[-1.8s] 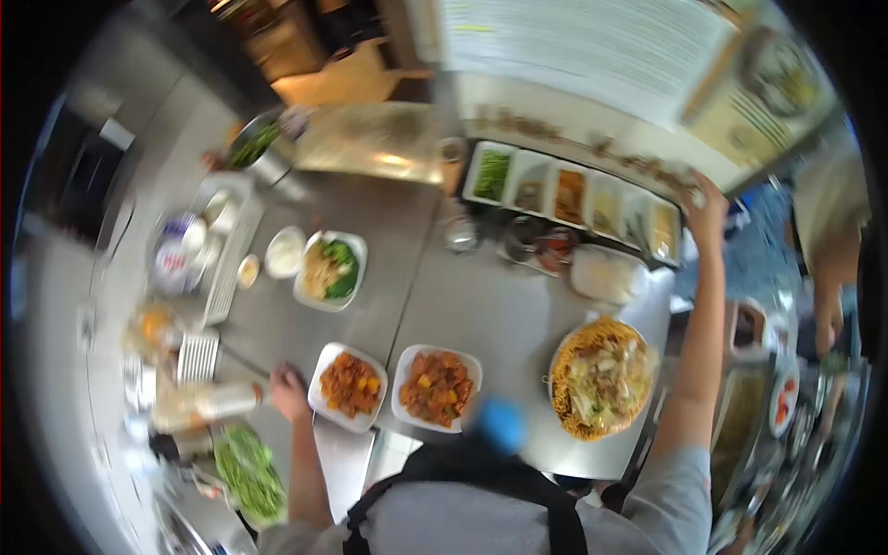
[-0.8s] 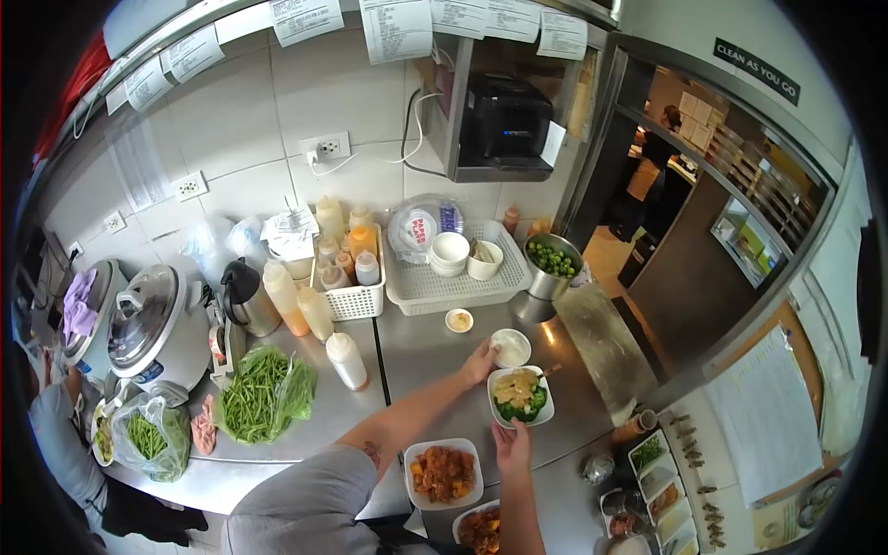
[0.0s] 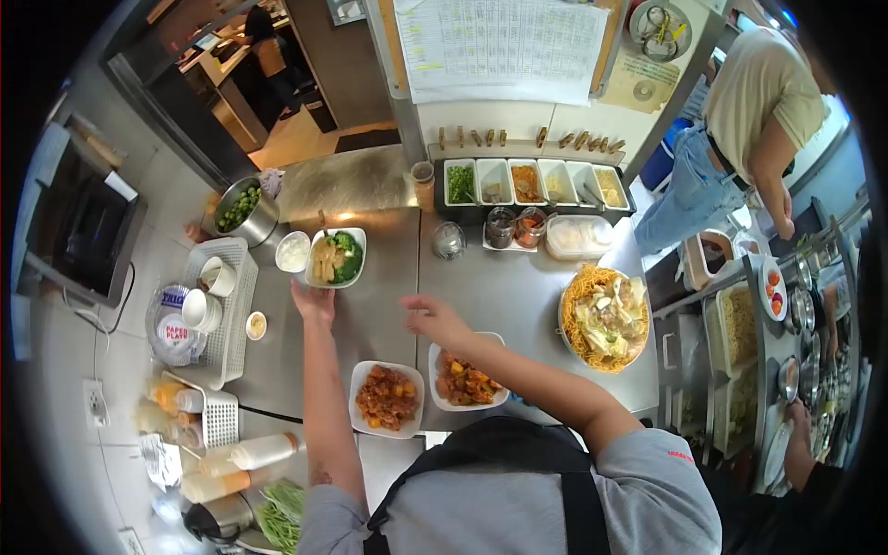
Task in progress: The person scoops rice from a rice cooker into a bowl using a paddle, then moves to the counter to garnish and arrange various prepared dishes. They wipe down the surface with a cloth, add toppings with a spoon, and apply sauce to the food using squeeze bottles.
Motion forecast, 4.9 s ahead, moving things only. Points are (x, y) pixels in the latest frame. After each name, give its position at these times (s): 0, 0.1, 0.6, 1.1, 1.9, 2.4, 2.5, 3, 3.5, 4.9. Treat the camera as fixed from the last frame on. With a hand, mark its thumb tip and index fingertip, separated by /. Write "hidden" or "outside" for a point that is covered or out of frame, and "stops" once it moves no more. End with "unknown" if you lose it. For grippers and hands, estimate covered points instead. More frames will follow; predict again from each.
plate of crispy noodles with toppings: (604, 318) (604, 318) (604, 318) (604, 318) (604, 318) (604, 318) (604, 318) (604, 318) (602, 316) (560, 323)
blue cloth: (524, 398) (524, 398) (524, 398) (524, 398) (524, 398) (524, 398) (524, 398) (521, 388) hidden (613, 307)
wooden clothespin: (616, 146) (616, 146) (602, 141) (456, 311) (419, 346) (402, 363) stops
left hand: (291, 278)/(311, 275) (290, 276)/(308, 274) (320, 438)/(319, 424) (348, 436)/(337, 427) (401, 365)/(403, 350) (552, 332)/(556, 311) (548, 331)/(548, 308) (542, 324)/(540, 306) (562, 290)/(564, 286) (512, 321)/(505, 312)
right hand: (407, 316)/(401, 298) (425, 294)/(416, 276) (601, 139)/(599, 132) (467, 297)/(459, 282) (536, 384)/(532, 376) (637, 372)/(632, 366) (647, 354)/(639, 340) (549, 401)/(540, 395) (648, 316)/(644, 309) (604, 314)/(592, 296)

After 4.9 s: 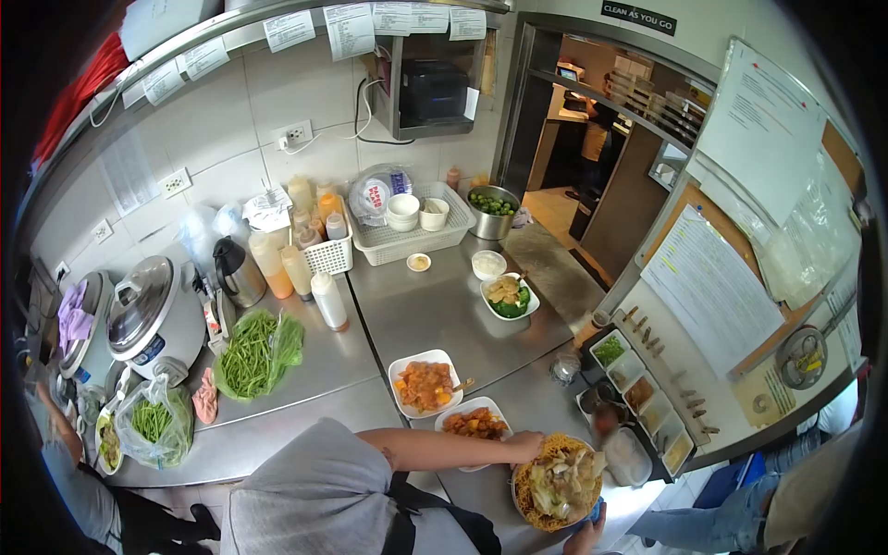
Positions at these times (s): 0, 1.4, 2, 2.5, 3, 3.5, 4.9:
plate of crispy noodles with toppings: (558, 481) (555, 450) stops
blue cloth: (594, 512) (498, 504) stops
pinch of chopped green onions: hidden hidden hidden hidden (624, 346) (588, 449) hidden
left hand: (539, 446)/(542, 439) (472, 501)/(476, 506) (460, 425)/(471, 422) (410, 393)/(418, 389) (438, 384)/(448, 380) (453, 379)/(463, 377) (526, 436)/(538, 425)
right hand: (588, 503)/(594, 489) (498, 508)/(501, 506) (600, 350)/(598, 351) (601, 355)/(607, 353) (625, 341)/(625, 338) (591, 451)/(590, 443) (573, 447)/(577, 444)

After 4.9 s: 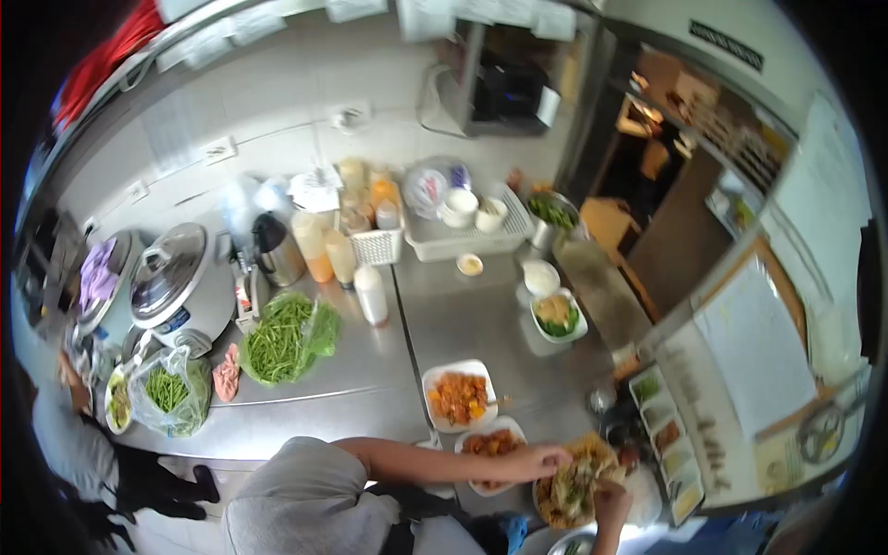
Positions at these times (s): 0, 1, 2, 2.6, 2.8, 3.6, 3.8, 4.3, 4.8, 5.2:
white square bowl of broccoli and meat: (558, 316) (558, 316) (558, 316) (567, 309) (579, 307) (587, 299) stops
plate of crispy noodles with toppings: (576, 483) (585, 480) (481, 315) (482, 310) (492, 309) (513, 300) stops
pinch of chopped green onions: hidden (592, 497) (477, 325) (476, 320) (486, 318) hidden hidden hidden hidden hidden
left hand: (555, 470)/(568, 460) (587, 432)/(581, 446) (444, 265)/(452, 281) (444, 308)/(445, 307) (453, 306)/(456, 306) (463, 296)/(462, 300) (428, 351)/(427, 358) (112, 350)/(108, 342) (110, 345)/(109, 342) (96, 358)/(95, 347)
right hand: (596, 485)/(600, 482) (638, 487)/(610, 492) (529, 306)/(520, 325) (562, 329)/(555, 326) (577, 326)/(569, 326) (582, 314)/(567, 325) (575, 321)/(578, 312) (327, 407)/(326, 391) (186, 403)/(184, 393) (180, 400)/(180, 395)

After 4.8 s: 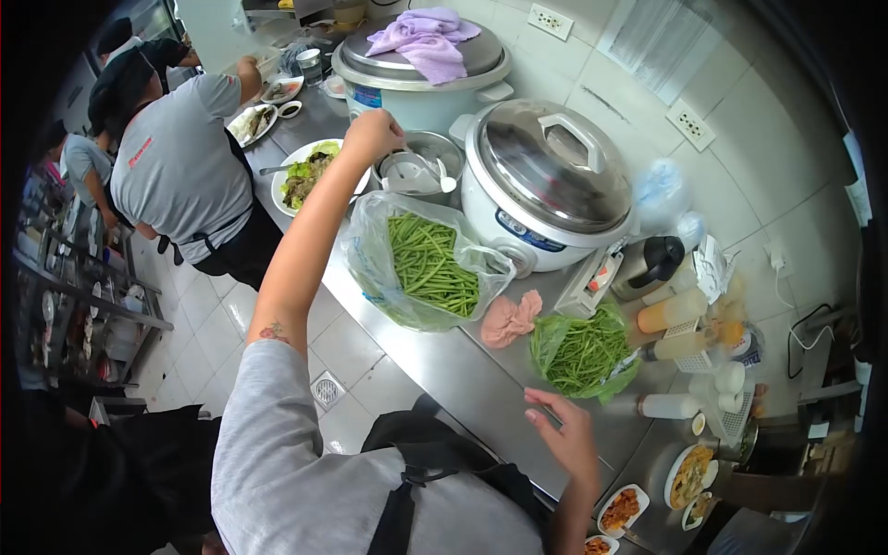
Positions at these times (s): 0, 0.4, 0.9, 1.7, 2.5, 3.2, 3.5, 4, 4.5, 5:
metal tongs: (416, 158) (419, 169) (622, 390) (694, 508) (689, 516) (696, 487) (660, 429) (443, 185) (426, 183) hidden
white translucent squeeze bottle: (669, 405) (669, 405) (669, 405) (669, 405) (669, 405) (669, 405) (669, 405) (669, 405) (669, 405) (714, 480)
left hand: (399, 145)/(397, 138) (385, 163)/(399, 148) (562, 377)/(571, 368) (641, 507)/(640, 508) (645, 506)/(644, 506) (630, 495)/(630, 492) (639, 471)/(646, 447) (419, 191)/(431, 198) (411, 194)/(398, 191) (649, 385)/(656, 364)
right hand: (531, 413)/(533, 392) (516, 389)/(513, 374) (588, 412)/(603, 377) (685, 516)/(679, 518) (685, 516)/(689, 515) (690, 492)/(695, 489) (631, 465)/(665, 435) (567, 460)/(561, 438) (685, 436)/(707, 431) (720, 473)/(723, 472)

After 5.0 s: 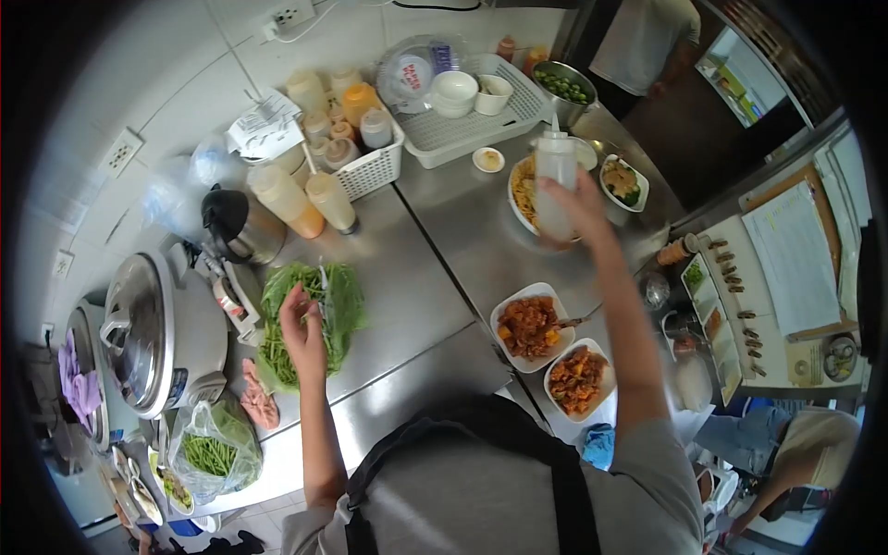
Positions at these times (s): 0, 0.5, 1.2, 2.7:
white translucent squeeze bottle: (556, 186) (629, 175) (628, 216) (392, 225)
yellowish squeeze bottle of dark sauce: (332, 203) (332, 202) (472, 172) (327, 223)
left hand: (316, 307)/(298, 287) (343, 223)/(302, 213) (475, 193)/(482, 156) (339, 224)/(290, 207)
right hand: (540, 181)/(553, 166) (613, 171)/(608, 167) (622, 230)/(624, 193) (382, 250)/(399, 202)

